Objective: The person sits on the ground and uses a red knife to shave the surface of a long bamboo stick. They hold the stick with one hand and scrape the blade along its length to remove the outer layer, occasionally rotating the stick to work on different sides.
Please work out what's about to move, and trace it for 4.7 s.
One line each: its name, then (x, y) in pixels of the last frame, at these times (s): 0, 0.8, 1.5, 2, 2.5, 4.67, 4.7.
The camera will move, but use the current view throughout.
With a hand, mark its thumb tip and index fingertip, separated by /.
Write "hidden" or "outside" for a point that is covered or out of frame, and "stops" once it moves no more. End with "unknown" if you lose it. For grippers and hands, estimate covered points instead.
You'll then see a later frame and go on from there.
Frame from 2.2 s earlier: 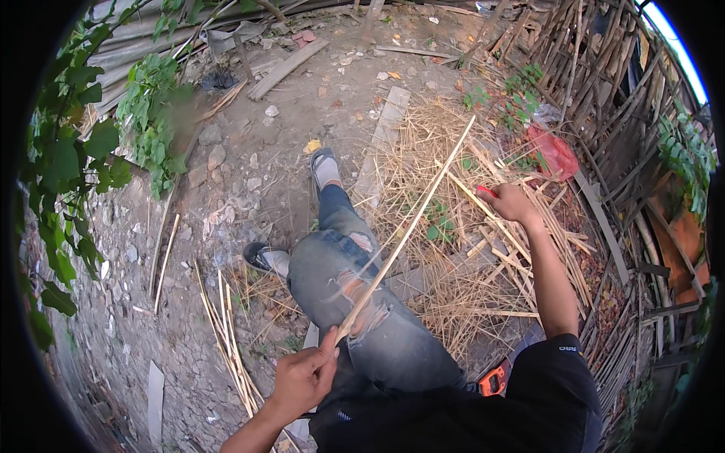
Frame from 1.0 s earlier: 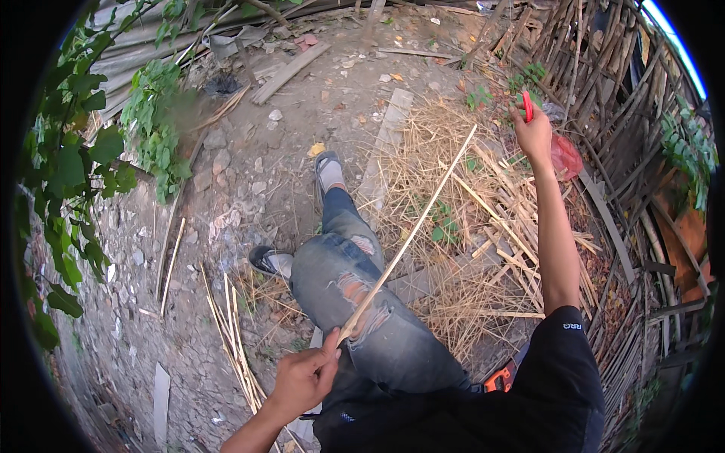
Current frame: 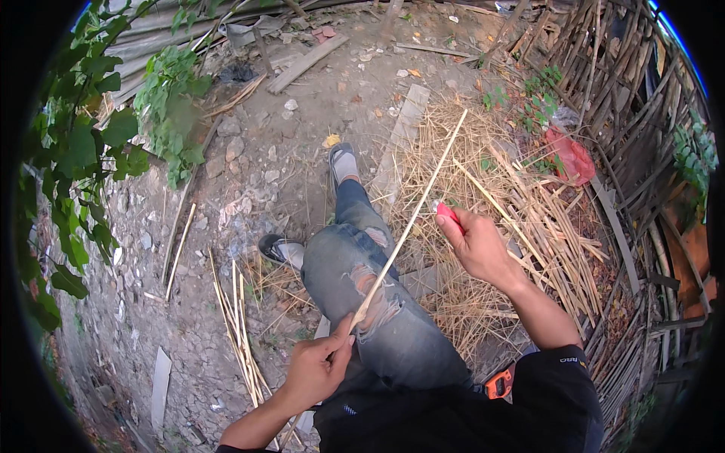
long bamboo stick: (385, 270) (383, 275) (379, 272) (385, 279) (377, 283) (381, 266) (381, 264)
red utility knife: (450, 215) (480, 171) (402, 268) (467, 207) (446, 197) (413, 247) (413, 246)
left hand: (351, 340)/(352, 314) (348, 346)/(348, 322) (350, 342)/(351, 318) (341, 356)/(342, 333) (336, 358)/(338, 333) (352, 335)/(351, 307) (352, 335)/(351, 307)
right hand: (437, 223)/(446, 230) (462, 176)/(470, 193) (399, 270)/(419, 267) (460, 206)/(469, 221) (438, 196)/(452, 211) (403, 252)/(421, 255) (402, 255)/(421, 257)

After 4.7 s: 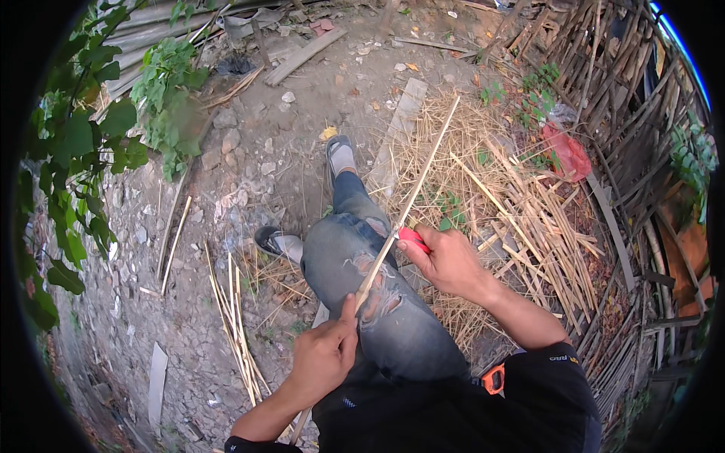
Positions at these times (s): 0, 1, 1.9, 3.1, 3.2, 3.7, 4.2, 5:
long bamboo stick: (381, 256) (384, 258) (383, 280) (377, 283) (377, 279) (375, 279) (388, 263) (384, 260)
red utility knife: (412, 238) (473, 152) (524, 137) (459, 218) (451, 224) (512, 158) (399, 289) (417, 237)
left hand: (352, 328)/(351, 299) (339, 339)/(343, 308) (322, 358)/(325, 330) (312, 360)/(315, 337) (312, 360)/(315, 337) (317, 361)/(318, 339) (355, 329)/(359, 311) (348, 336)/(346, 318)
right hand: (402, 246)/(420, 249) (471, 148)/(477, 169) (517, 132)/(520, 160) (454, 217)/(467, 224) (444, 225)/(458, 231) (508, 160)/(508, 186) (393, 299)/(413, 292) (408, 249)/(425, 251)

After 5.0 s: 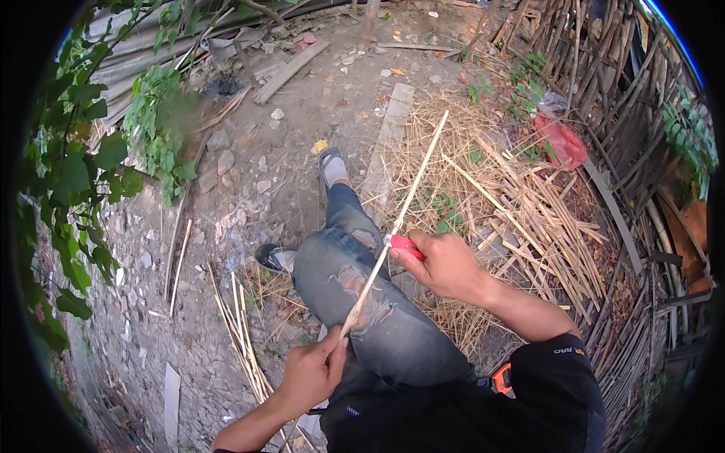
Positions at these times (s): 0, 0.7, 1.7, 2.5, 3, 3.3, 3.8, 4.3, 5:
long bamboo stick: (375, 271) (376, 276) (366, 299) (363, 264) (364, 283) (365, 285) (384, 224) (379, 218) (415, 216)
red utility knife: (406, 246) (412, 263) (541, 122) (397, 234) (442, 160) (498, 138) (435, 181) (410, 211) (503, 142)
left hand: (345, 347)/(342, 329) (337, 357)/(334, 342) (310, 379)/(308, 359) (332, 348)/(328, 320) (324, 364)/(323, 335) (316, 370)/(313, 345) (344, 312)/(336, 283) (357, 318)/(357, 287) (315, 344)/(314, 324)
right hand: (396, 259)/(415, 259) (409, 261)/(428, 261) (535, 114)/(532, 141) (386, 246)/(408, 250) (441, 166)/(449, 188) (498, 134)/(491, 160) (397, 194)/(388, 191) (364, 228)/(385, 244) (472, 123)/(476, 153)

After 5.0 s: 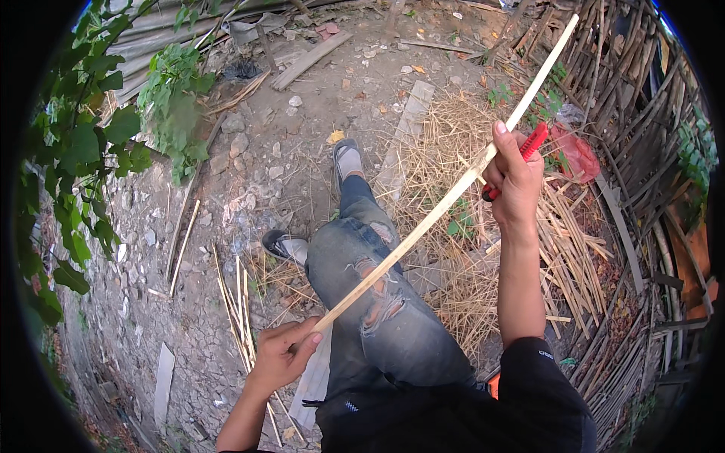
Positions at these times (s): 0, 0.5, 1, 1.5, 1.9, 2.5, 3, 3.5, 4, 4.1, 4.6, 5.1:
long bamboo stick: (436, 212) (442, 179) (404, 177) (401, 175) (422, 201) (356, 192) (347, 160) (355, 147) (356, 157) (360, 155) (355, 157) (354, 158)
red utility knife: (528, 147) (458, 199) (379, 285) (380, 261) (467, 160) (496, 291) (502, 371) (487, 393) (456, 426) (454, 425) (455, 423) (461, 423)
left hand: (321, 335)/(322, 314) (341, 317)/(338, 298) (358, 303)/(359, 279) (347, 307)/(345, 280) (341, 344)/(341, 320) (324, 331)/(319, 307) (315, 326)/(305, 301) (315, 325)/(303, 298) (315, 321)/(305, 295) (317, 320)/(306, 294) (314, 320)/(302, 294) (312, 316)/(299, 290)
right hand: (499, 125)/(500, 155) (404, 205)/(404, 195) (368, 296)/(394, 284) (367, 274)/(396, 262) (452, 161)/(466, 179) (490, 295)/(497, 299) (496, 369)/(504, 371) (479, 394)/(491, 393) (448, 433)/(467, 421) stops

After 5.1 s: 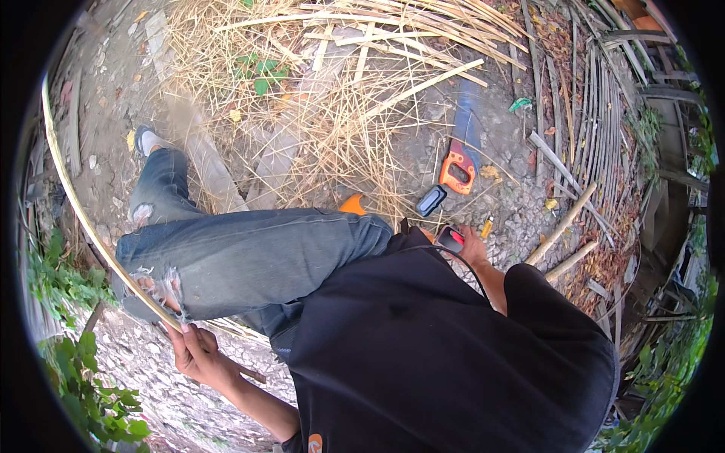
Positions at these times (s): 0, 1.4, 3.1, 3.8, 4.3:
right hand: (448, 252)/(460, 226) (447, 230)/(460, 230) (454, 242)/(463, 232) (461, 250)/(465, 235) (454, 239)/(463, 232)

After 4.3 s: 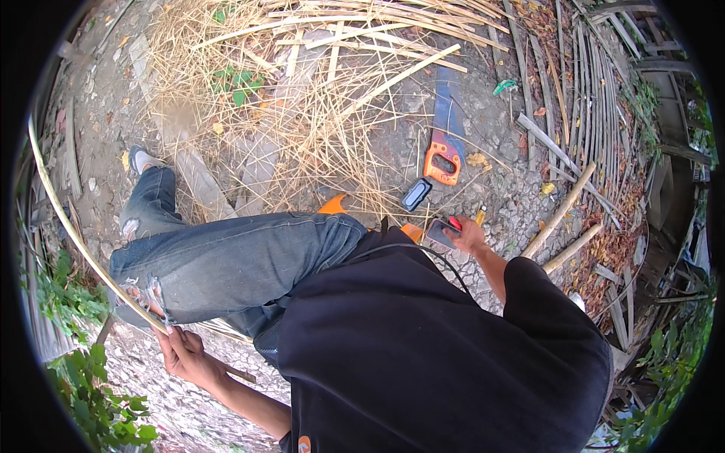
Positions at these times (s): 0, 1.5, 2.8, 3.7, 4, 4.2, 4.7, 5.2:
long bamboo stick: (77, 241) (76, 241) (80, 234) (69, 250) (73, 243) (76, 246) (80, 273) (95, 239)
red utility knife: (455, 223) (459, 223) (416, 146) (108, 278) (114, 272) (104, 265) (83, 245) (69, 198)
left hand: (169, 328)/(157, 319) (169, 327)/(157, 317) (161, 325)/(155, 294) (118, 308)/(107, 276) (123, 302)/(114, 272) (124, 302)/(116, 271) (129, 329)/(121, 297) (156, 316)/(146, 286)
right hand: (446, 232)/(456, 224) (452, 237)/(458, 222) (388, 148)/(393, 148) (112, 295)/(114, 264) (119, 289)/(118, 253) (102, 275)/(105, 238) (84, 263)/(92, 230) (66, 216)/(82, 183)

